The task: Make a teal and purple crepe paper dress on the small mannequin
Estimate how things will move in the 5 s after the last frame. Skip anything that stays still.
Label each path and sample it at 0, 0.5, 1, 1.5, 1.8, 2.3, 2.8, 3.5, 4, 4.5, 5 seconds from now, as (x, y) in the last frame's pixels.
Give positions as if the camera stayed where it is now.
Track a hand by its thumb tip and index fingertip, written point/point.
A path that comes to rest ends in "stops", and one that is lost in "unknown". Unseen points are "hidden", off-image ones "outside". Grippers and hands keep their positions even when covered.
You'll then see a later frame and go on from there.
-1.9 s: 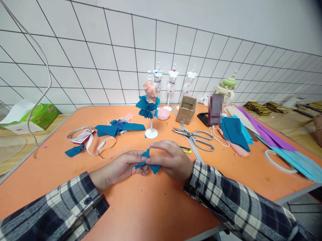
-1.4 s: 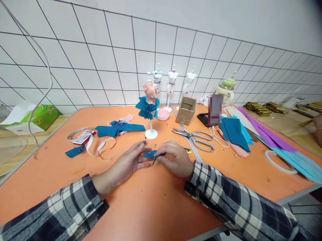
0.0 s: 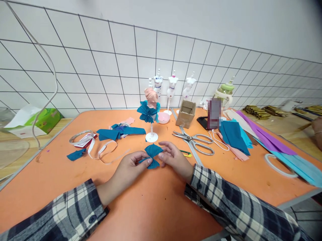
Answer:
pleated teal crepe paper piece: (152, 156) (157, 152) (154, 116) (153, 117) (157, 118) stops
small mannequin in peach and teal paper dress: (150, 112) (150, 112) (148, 113) (153, 113) (154, 115) (156, 115) (157, 116) (159, 117) (159, 116) (157, 115) (158, 117)
left hand: (154, 161)/(152, 164) (159, 156)/(157, 158) (153, 130)/(146, 125) (157, 132)/(156, 137) (158, 134)/(159, 136) (159, 135)/(160, 134) (160, 136)/(161, 134) (160, 138)/(161, 143) (161, 138)/(162, 140) (160, 137)/(159, 142) (160, 138)/(159, 142)
right hand: (156, 157)/(157, 147) (156, 156)/(157, 155) (156, 121)/(159, 118) (156, 121)/(156, 122) (159, 119)/(159, 121) (160, 116)/(161, 117) (160, 116)/(165, 113) (162, 118)/(164, 107) (164, 117)/(170, 124) (162, 119)/(161, 120) (163, 119)/(163, 115)

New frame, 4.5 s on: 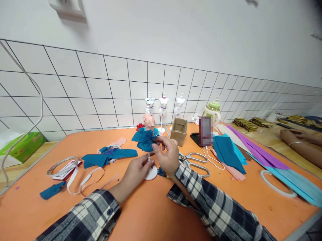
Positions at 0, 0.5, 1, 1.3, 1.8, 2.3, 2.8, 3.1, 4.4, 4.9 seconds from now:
pleated teal crepe paper piece: (149, 141) (150, 143) (151, 142) (151, 142) (156, 157) (144, 178) (141, 191) (146, 191) (148, 197) (157, 206)
small mannequin in peach and teal paper dress: (148, 139) (150, 140) (150, 139) (150, 140) (140, 138) stops
thin roll of white double-sided tape: (62, 167) (62, 167) (62, 167) (62, 167) (62, 167) (62, 167) (62, 167) (62, 167) (75, 158) (123, 182)
left hand: (153, 161)/(152, 166) (153, 162)/(153, 166) (153, 161)/(153, 166) (153, 161)/(153, 165) (143, 152)/(145, 152) (131, 171)/(137, 164) (144, 190)/(143, 193) (144, 192)/(143, 196) (79, 163)/(79, 154) (133, 197)/(135, 172)
right hand: (154, 144)/(153, 144) (155, 143)/(154, 139) (156, 143)/(156, 141) (155, 143)/(156, 143) (153, 155)/(154, 156) (154, 163)/(147, 170) (157, 170)/(155, 170) (152, 190)/(150, 181) (150, 178)/(149, 172) (136, 206)/(133, 211)

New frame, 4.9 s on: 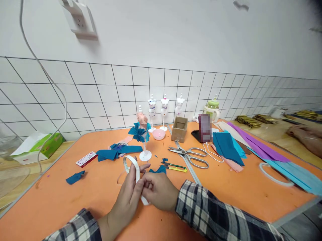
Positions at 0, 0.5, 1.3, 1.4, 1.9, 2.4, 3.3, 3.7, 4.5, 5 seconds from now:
pleated teal crepe paper piece: (158, 171) (158, 171) (158, 171) (158, 171) hidden hidden (162, 177) (162, 175) (162, 171) (164, 170)
thin roll of white double-sided tape: (131, 168) (138, 169) (142, 167) (139, 167) (141, 174) (139, 176) (111, 157) stops
left hand: (140, 180)/(141, 161) (141, 185)/(152, 171) (143, 178)/(146, 181) (142, 177)/(146, 177) (143, 181)/(143, 189) (146, 181)/(143, 187) (117, 163)/(116, 160) (164, 176)/(159, 171) (158, 174)/(160, 175) (159, 175)/(160, 176)
right hand: (142, 188)/(140, 192) (145, 180)/(153, 178) (153, 171)/(156, 176) (156, 163)/(159, 173) (148, 178)/(144, 178) (149, 179)/(150, 179) (168, 172)/(161, 144) (167, 175)/(159, 147) (168, 173)/(158, 150) (164, 174)/(158, 151)

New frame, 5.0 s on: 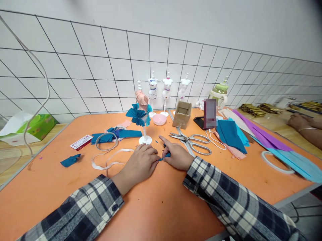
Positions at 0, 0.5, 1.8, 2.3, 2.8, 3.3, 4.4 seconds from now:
pleated teal crepe paper piece: (166, 156) (161, 155) (161, 150) (163, 151) (156, 144) (158, 145) (157, 149)
left hand: (160, 161)/(160, 161) (158, 157)/(159, 157) (149, 152)/(153, 155) (148, 152)/(154, 154) (151, 149)/(152, 150) (152, 151)/(153, 152) (156, 152)/(157, 153)
right hand: (164, 159)/(158, 137) (163, 155)/(155, 136) (154, 153)/(160, 148) (155, 153)/(156, 154) (156, 153)/(157, 150) (155, 152)/(156, 154) (154, 152)/(157, 152)

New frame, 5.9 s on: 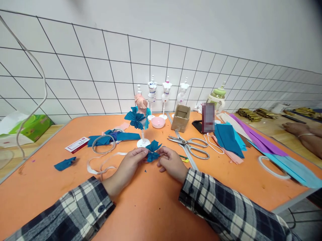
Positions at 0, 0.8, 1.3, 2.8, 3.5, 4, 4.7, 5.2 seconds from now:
pleated teal crepe paper piece: (152, 151) (153, 152) (156, 163) (156, 152) (154, 149) (157, 150) (141, 124) (145, 125)
left hand: (150, 152)/(151, 155) (151, 153)/(152, 154) (157, 165)/(156, 168) (151, 152)/(148, 142) (149, 150)/(146, 140) (147, 150)/(144, 140) (145, 136)/(145, 137) (147, 137)/(148, 143)
right hand: (158, 161)/(156, 156) (154, 156)/(156, 156) (156, 158)/(157, 159) (155, 153)/(155, 153) (157, 150)/(155, 150) (157, 150)/(157, 149) (141, 126)/(144, 126) (145, 125)/(149, 124)

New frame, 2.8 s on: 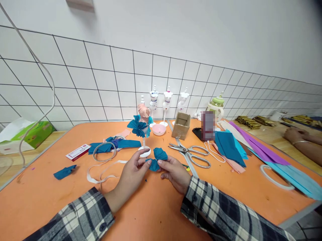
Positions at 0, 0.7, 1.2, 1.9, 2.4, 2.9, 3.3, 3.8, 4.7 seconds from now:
pleated teal crepe paper piece: (157, 160) (156, 157) (159, 159) (144, 132) (147, 132) (149, 132) (151, 134) (153, 134) (150, 135)
small mannequin in peach and teal paper dress: (143, 126) (143, 126) (144, 126) (143, 128) (148, 130) (149, 130) (153, 131) stops
left hand: (153, 160)/(149, 150) (151, 158)/(147, 148) (149, 158)/(146, 148) (147, 143)/(147, 145) (149, 145)/(149, 150) (150, 146)/(148, 153) (151, 148)/(152, 152) stops
right hand: (157, 162)/(157, 161) (159, 158)/(157, 158) (159, 158)/(158, 157) (144, 134)/(146, 134) (148, 133)/(151, 132) (151, 132)/(154, 131) (153, 134)/(162, 117) (153, 136)/(161, 119) (155, 136)/(152, 138)

